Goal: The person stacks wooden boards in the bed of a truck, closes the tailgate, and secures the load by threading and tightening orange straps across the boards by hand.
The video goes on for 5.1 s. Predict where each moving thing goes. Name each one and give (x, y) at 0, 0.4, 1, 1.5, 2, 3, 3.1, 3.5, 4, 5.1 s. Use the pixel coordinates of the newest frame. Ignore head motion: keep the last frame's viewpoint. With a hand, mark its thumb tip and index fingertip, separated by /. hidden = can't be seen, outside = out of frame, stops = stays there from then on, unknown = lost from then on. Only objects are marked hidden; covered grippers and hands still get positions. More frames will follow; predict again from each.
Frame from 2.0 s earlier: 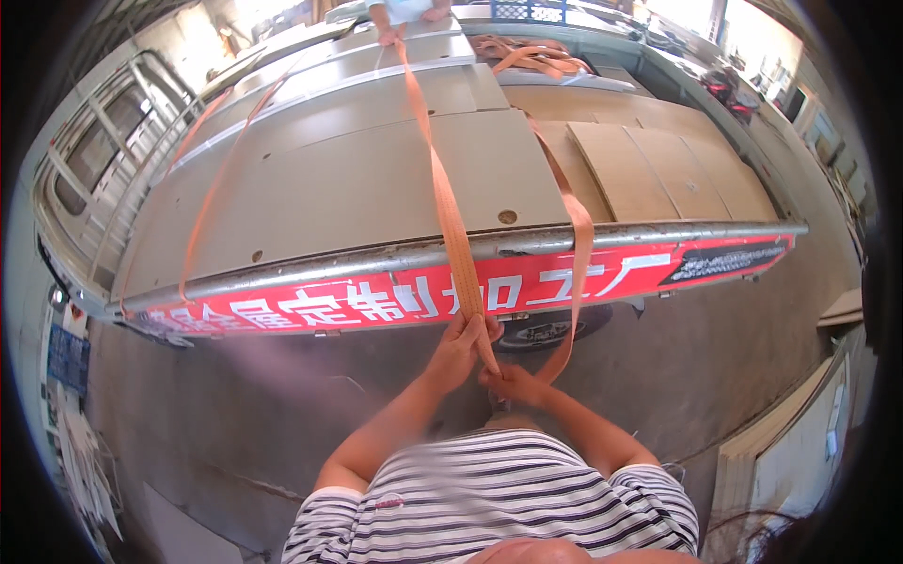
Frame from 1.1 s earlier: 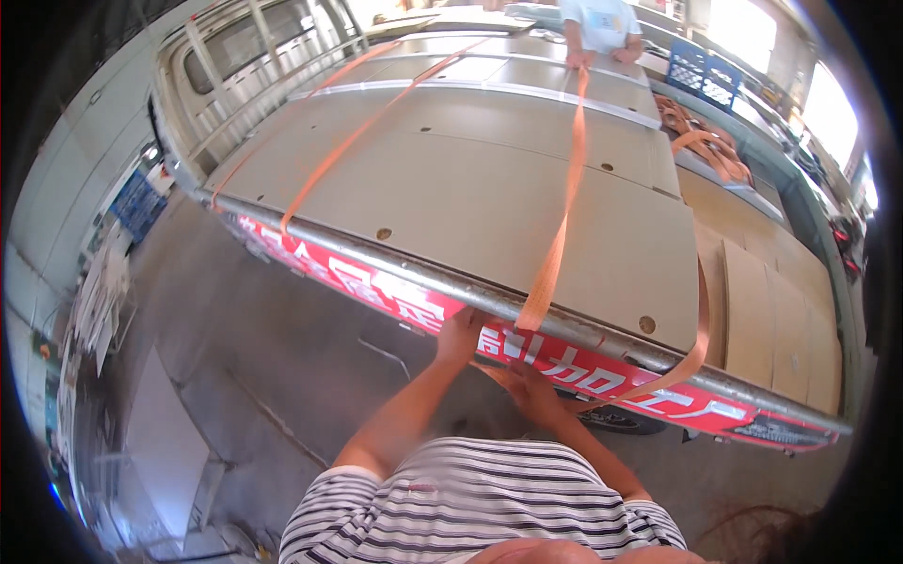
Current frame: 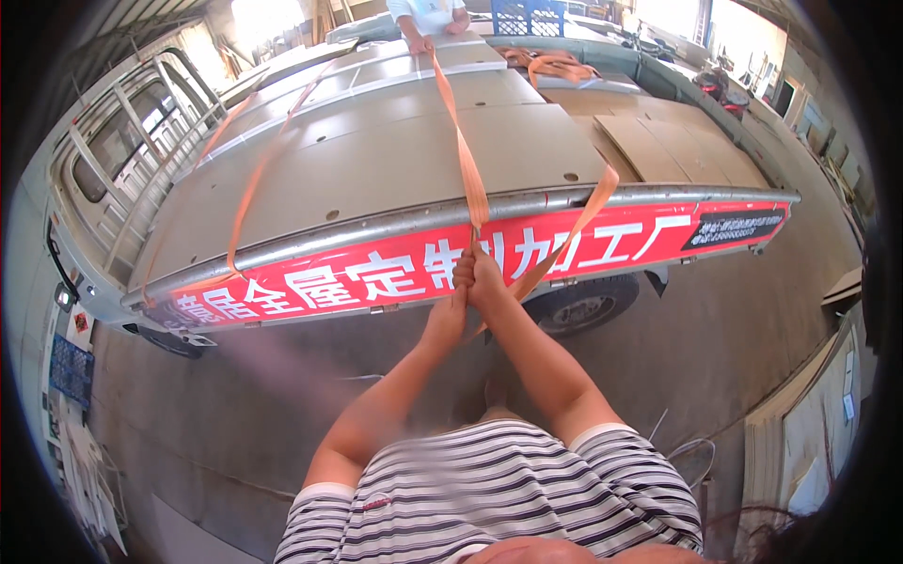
long orange strap: (478, 214) (480, 209) (469, 210) (472, 220) (475, 203) (484, 223) (485, 223) (482, 215) (478, 205) (475, 195)
left hand: (458, 282)/(465, 307) (467, 273)/(478, 295) (470, 158)/(465, 172) (459, 261)/(462, 266) (473, 227)/(473, 245) (486, 233)/(466, 190) (486, 234)/(467, 192) (484, 233)/(469, 188) (487, 184)/(463, 180) (451, 207)/(453, 205)
right hand: (474, 239)/(470, 254) (475, 229)/(477, 246) (474, 253)/(475, 267) (467, 258)/(462, 275) (473, 256)/(469, 271) (503, 243)/(491, 253) (494, 248)/(481, 255) (467, 260)/(464, 275) (501, 164)/(506, 170) (568, 233)/(572, 239)

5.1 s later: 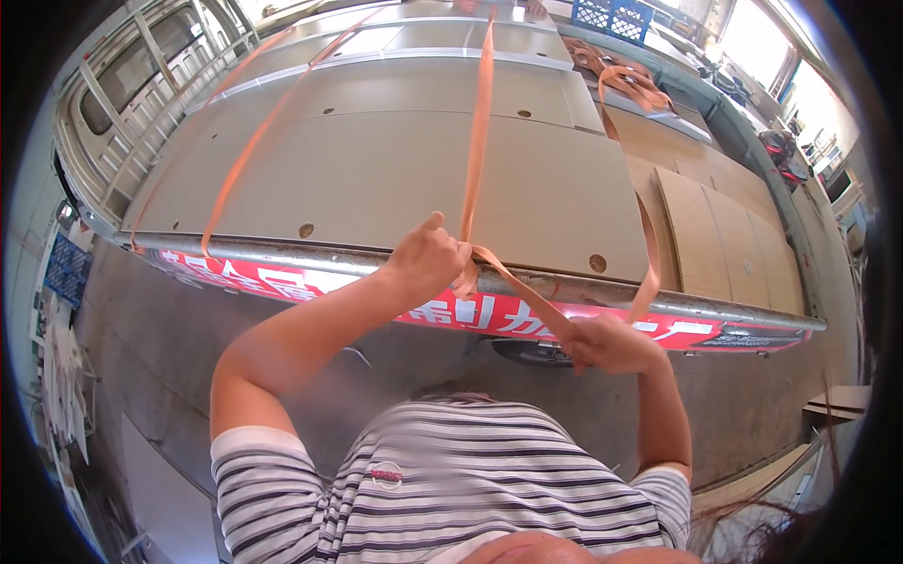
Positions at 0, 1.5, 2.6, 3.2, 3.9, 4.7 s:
long orange strap: (477, 257) (467, 255) (479, 284) (482, 293) (466, 296) (627, 378)
left hand: (446, 257)/(449, 255) (430, 299)/(428, 297) (465, 282)/(479, 279) (462, 282)/(473, 281) (466, 303)/(472, 323) (549, 338)/(559, 344)
right hand: (567, 344)/(569, 349) (455, 265)/(446, 267) (493, 327)/(503, 320) (498, 364)/(502, 363) (530, 422)/(538, 418) (714, 400)/(715, 387)

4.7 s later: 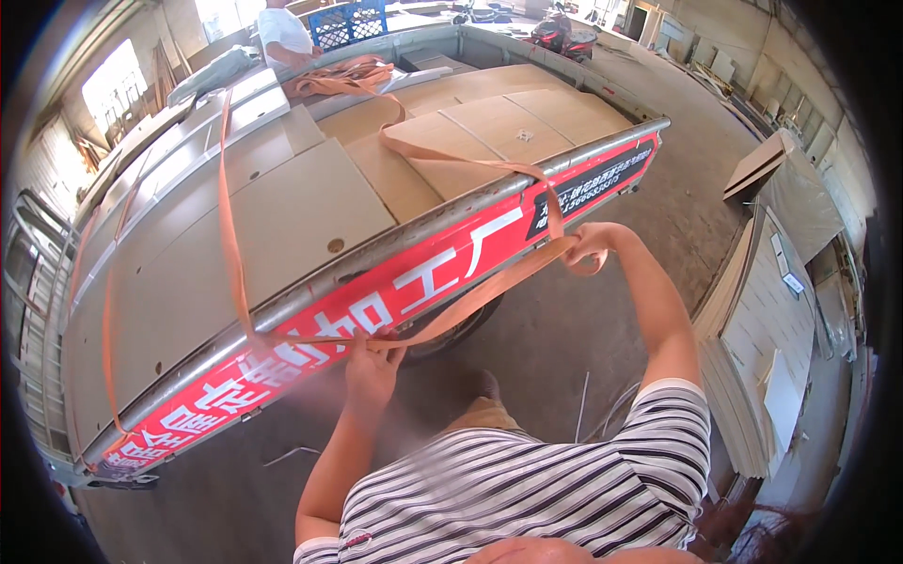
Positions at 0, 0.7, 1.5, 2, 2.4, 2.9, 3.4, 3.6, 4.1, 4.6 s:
long orange strap: (459, 310) (498, 179) (495, 123) (487, 156) (481, 141) (480, 141) (461, 137) (464, 142) (471, 135) (464, 137)
left hand: (355, 330)/(369, 329) (467, 247)/(476, 252) (527, 184)/(528, 180) (487, 157)/(481, 176) (486, 155)/(479, 172) (479, 171)/(473, 176) (471, 168)/(460, 181) (469, 165)/(459, 182) stops
right hand: (576, 261)/(572, 251) (526, 205)/(530, 209) (515, 157)/(527, 149) (454, 132)/(460, 129) (507, 158)/(510, 161) (505, 162)/(511, 172) stops

